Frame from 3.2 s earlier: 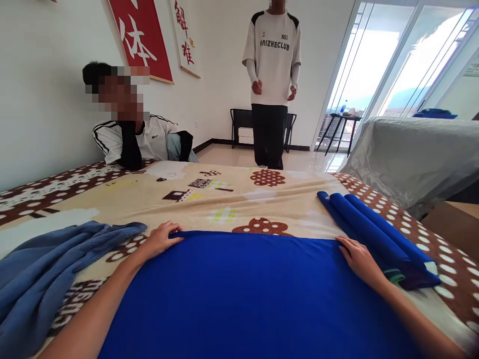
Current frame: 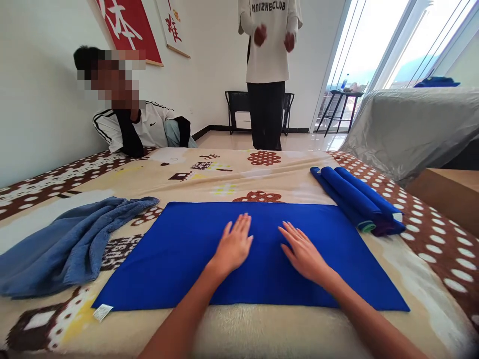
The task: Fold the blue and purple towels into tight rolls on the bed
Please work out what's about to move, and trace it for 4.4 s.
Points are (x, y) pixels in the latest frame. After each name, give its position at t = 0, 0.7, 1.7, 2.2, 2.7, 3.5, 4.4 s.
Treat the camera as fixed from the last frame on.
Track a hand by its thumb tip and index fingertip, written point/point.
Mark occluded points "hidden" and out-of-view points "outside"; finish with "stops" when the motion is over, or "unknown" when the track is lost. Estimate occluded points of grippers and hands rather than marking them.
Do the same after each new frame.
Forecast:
bright blue towel with white tag: (253, 254) (252, 254) (251, 253) (308, 251) (270, 203) (261, 231) (268, 250)
left hand: (248, 237)/(250, 219) (241, 212)/(242, 201) (259, 200)/(256, 195) (226, 143)/(222, 145) (163, 109)/(168, 97) (205, 275)/(207, 271) (208, 302)/(205, 302)
right hand: (285, 246)/(280, 229) (333, 234)/(331, 220) (259, 299)/(250, 295) unknown

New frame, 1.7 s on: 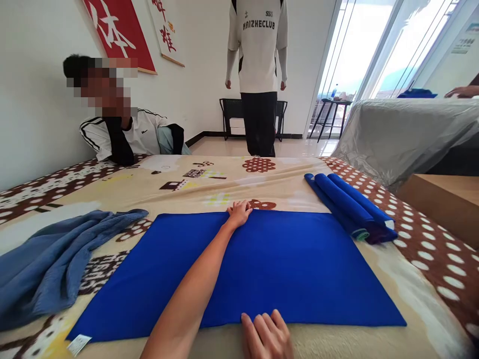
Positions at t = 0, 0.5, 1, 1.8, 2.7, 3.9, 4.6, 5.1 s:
bright blue towel with white tag: (245, 267) (304, 266) (263, 219) (256, 243) (263, 264) (261, 258) (264, 255) (263, 263)
left hand: (254, 209)/(251, 204) (218, 155)/(214, 157) (150, 127)/(155, 114) (196, 296)/(198, 291) (198, 326)/(195, 326) (228, 209)/(225, 205) (235, 202)/(234, 198) (234, 219)/(235, 207)

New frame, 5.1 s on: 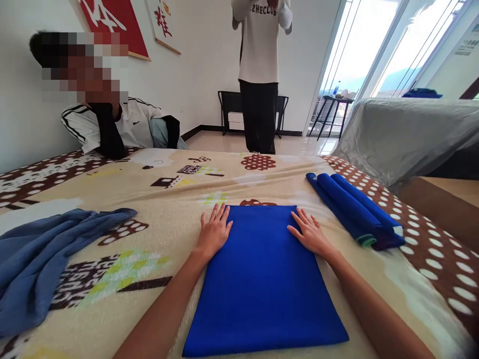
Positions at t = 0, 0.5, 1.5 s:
left hand: (233, 222)/(234, 209) (200, 342)/(217, 309) (181, 358)/(207, 337)
right hand: (290, 229)/(291, 215) (341, 337)/(329, 303) outside/(325, 332)

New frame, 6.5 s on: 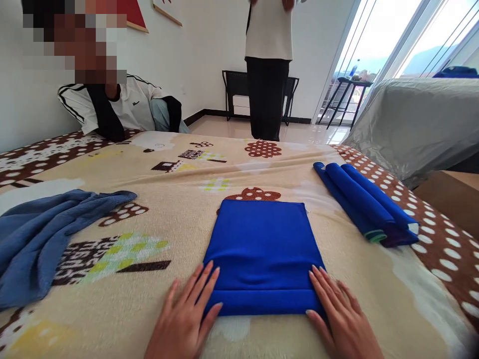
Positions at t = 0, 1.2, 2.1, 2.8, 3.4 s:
left hand: (223, 303)/(225, 271) (229, 244)/(233, 222) (195, 296)/(212, 287) (245, 311)/(256, 286) (227, 291)/(233, 265)
right hand: (303, 309)/(306, 274) (294, 252)/(287, 229) (322, 302)/(312, 288) (293, 312)/(278, 288) (297, 299)/(297, 268)

